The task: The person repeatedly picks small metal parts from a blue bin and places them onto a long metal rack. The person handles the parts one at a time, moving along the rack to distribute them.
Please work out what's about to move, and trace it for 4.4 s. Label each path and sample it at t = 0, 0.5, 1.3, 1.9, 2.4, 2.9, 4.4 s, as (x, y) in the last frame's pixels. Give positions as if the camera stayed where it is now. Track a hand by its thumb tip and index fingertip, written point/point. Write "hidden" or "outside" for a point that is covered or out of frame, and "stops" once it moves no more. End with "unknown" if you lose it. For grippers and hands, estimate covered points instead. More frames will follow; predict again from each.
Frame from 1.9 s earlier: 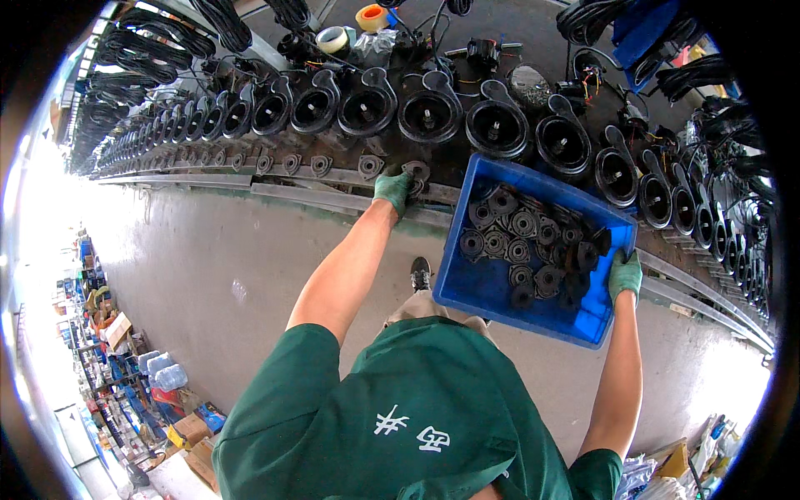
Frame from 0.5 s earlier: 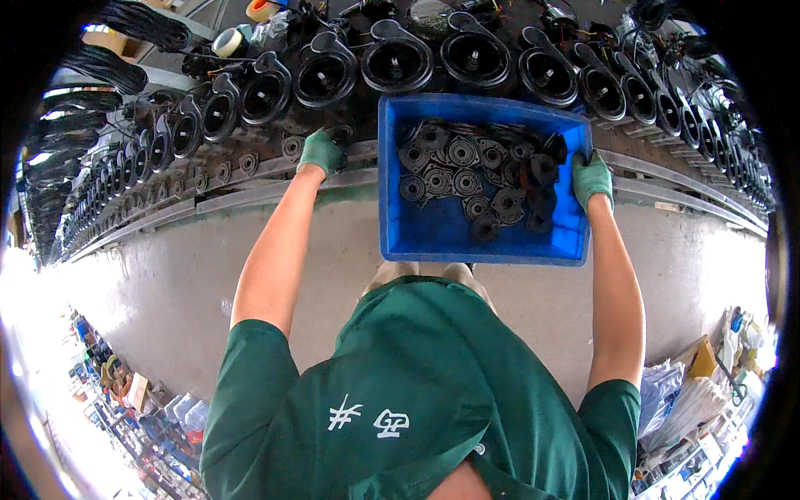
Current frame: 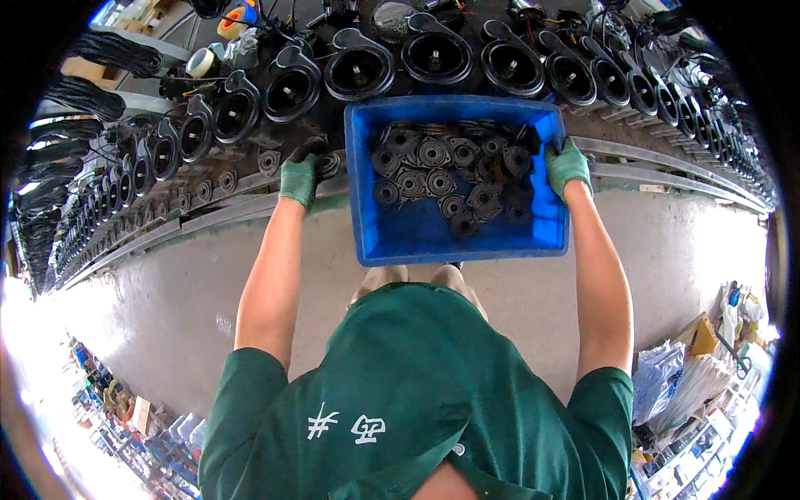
blue plastic bin: (456, 180) (486, 186) (487, 184) (492, 184) (494, 174) stops
stack of small metal plates: (321, 162) (348, 138) (350, 159) hidden hidden hidden hidden
small metal plate: (269, 161) (269, 161) (269, 161) (269, 161) (269, 161) (269, 161) (408, 196)
left hand: (320, 156)/(323, 140) (355, 144)/(360, 129) (365, 162)/(354, 144) (401, 182)/(379, 147) (408, 178)/(387, 147) (286, 170)/(273, 162) (402, 206)/(412, 168)
right hand: (548, 145)/(562, 141) (570, 143)/(581, 139) (572, 145)/(582, 143) (514, 170)/(510, 158) (495, 166)/(499, 159) (510, 180)/(514, 173) (441, 199)/(436, 197)

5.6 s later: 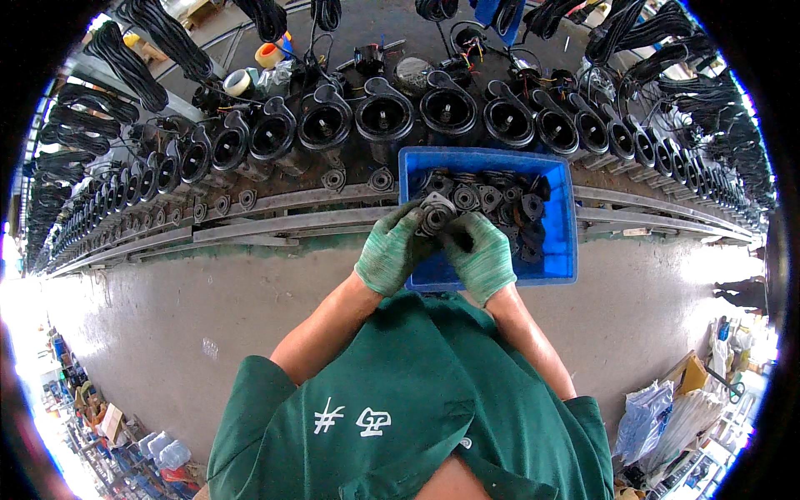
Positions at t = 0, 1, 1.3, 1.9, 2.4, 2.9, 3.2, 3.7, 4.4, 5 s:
blue plastic bin: (489, 217) (489, 217) (489, 217) (486, 212) (478, 224) (524, 225) (538, 223) (532, 234) (528, 208) (528, 213)
small metal plate: (435, 215) (433, 229) (411, 222) (281, 187) (292, 186) hidden hidden hidden hidden hidden
left hand: (425, 216)/(437, 206) (430, 207)/(426, 205) (401, 199)/(405, 203) (279, 183)/(279, 186) (382, 212)/(370, 183) (468, 230)/(456, 187) (492, 224)/(480, 181) (502, 220)/(502, 181) (574, 200)/(563, 190) (576, 216)/(582, 204)
right hand: (448, 238)/(451, 229) (455, 230)/(453, 227) (456, 236)/(459, 234) (560, 201)/(572, 197) (560, 205)/(575, 199) (594, 205)/(604, 203) (604, 202)/(611, 202) (606, 208)/(612, 207) (600, 203)/(602, 195) (600, 202)/(603, 198)

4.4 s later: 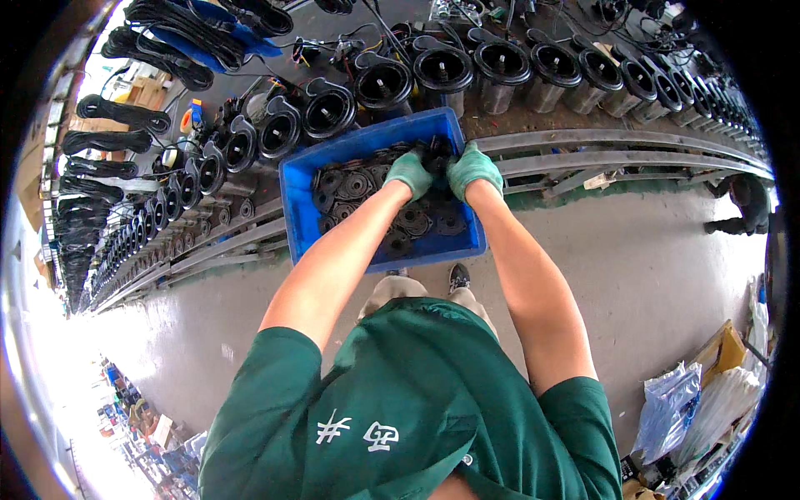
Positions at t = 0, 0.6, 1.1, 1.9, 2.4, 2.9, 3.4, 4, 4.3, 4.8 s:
blue plastic bin: (381, 192) (383, 196) (385, 194) (387, 198) (388, 201) (403, 197) (405, 198) (405, 201) (396, 204) (495, 180)
stack of small metal plates: hidden hidden hidden (436, 170) (359, 172) (280, 241) (288, 192) (276, 224) (289, 243) (360, 214)
left hand: (435, 166)/(425, 158) (437, 185)/(444, 168) (450, 173)/(434, 153) (459, 202)/(460, 186) (350, 163)/(365, 147) (260, 233)/(272, 224) (278, 180)/(283, 175) (264, 213)/(269, 208) (272, 232)/(280, 227) (345, 199)/(353, 198)
right hand: (454, 161)/(474, 147) (457, 159)/(476, 151) (457, 160)/(478, 151) (463, 160)/(482, 153) (465, 157)/(477, 152) (475, 154)/(485, 152) (478, 154)/(486, 149) (478, 157)/(494, 151) (473, 163)/(493, 136) (573, 151)/(586, 137)

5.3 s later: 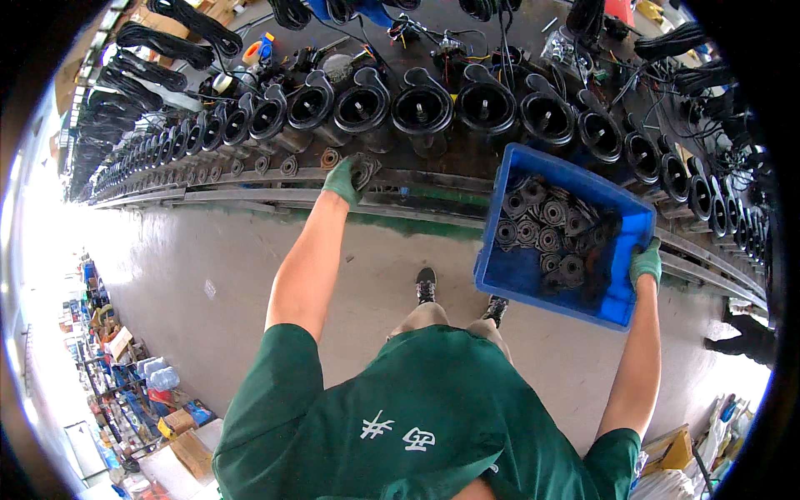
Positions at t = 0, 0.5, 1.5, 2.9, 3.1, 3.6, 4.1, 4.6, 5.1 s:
blue plastic bin: (565, 236) (569, 239) (565, 237) (561, 240) (563, 241) (563, 242) (564, 242) (554, 248) (600, 250)
stack of small metal plates: (364, 171) (364, 164) (359, 174) (401, 179) (442, 184) hidden hidden hidden hidden
left hand: (356, 155)/(365, 153) (361, 147)/(364, 147) (342, 166)/(327, 156) (396, 170)/(390, 155) (439, 172)/(444, 162) (422, 158)/(396, 147) (424, 173)/(410, 153) (432, 195)/(423, 171) (544, 248)/(528, 207)
right hand: (638, 245)/(654, 236) (640, 247)/(657, 238) (637, 245)/(657, 235) (635, 248)/(654, 238) (636, 248)/(655, 238) (638, 251)/(656, 241) (636, 249)/(656, 240) (634, 251)/(651, 245) (657, 247)/(669, 241)

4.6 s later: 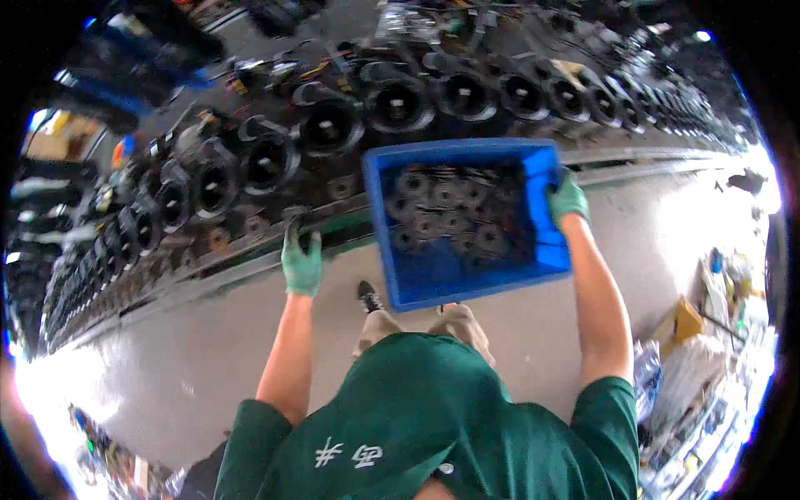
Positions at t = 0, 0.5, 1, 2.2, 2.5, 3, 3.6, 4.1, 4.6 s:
blue plastic bin: (466, 221) (512, 207) (575, 192) (577, 183) (576, 183) (563, 189) stops
stack of small metal plates: hidden hidden hidden hidden hidden (592, 176) (374, 182) (420, 171) (531, 161)
left hand: (319, 235)/(301, 215) (449, 237)/(417, 203) (528, 209)/(511, 169) (602, 199)/(600, 196) (603, 199)/(602, 194) (586, 175)/(584, 162) (362, 174)/(364, 193) (417, 155)/(402, 161) (540, 160)/(531, 141)
right hand: (550, 188)/(566, 174) (574, 173)/(585, 161) (619, 167)/(628, 156) stops

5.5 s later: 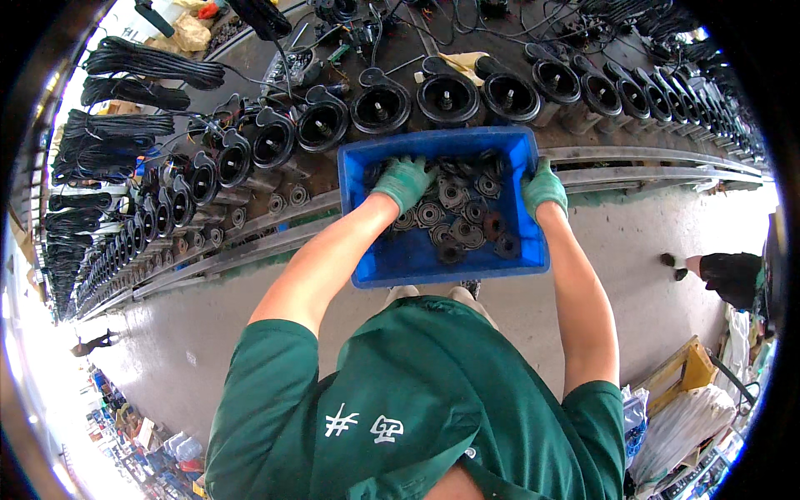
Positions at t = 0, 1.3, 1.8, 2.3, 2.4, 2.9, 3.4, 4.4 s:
blue plastic bin: (444, 206) (446, 212) (518, 211) (571, 192) (573, 194) (576, 202) (576, 201) (581, 194)
stack of small metal plates: hidden (321, 236) (367, 250) (339, 202) (336, 182) (348, 185) (344, 191) (400, 165)
left hand: (419, 182)/(430, 167) (311, 231)/(323, 217) (362, 244)/(364, 234) (351, 208)/(340, 197) (342, 190)/(334, 181) (336, 195)/(335, 190) (336, 193)/(330, 177) (415, 174)/(409, 162)
right hand: (527, 177)/(542, 161) (529, 176)/(549, 164) (591, 169)/(605, 161) (632, 165)/(643, 159) (636, 168)/(646, 159) (637, 170)/(649, 166) (638, 171)/(648, 168) (635, 159)/(633, 158)

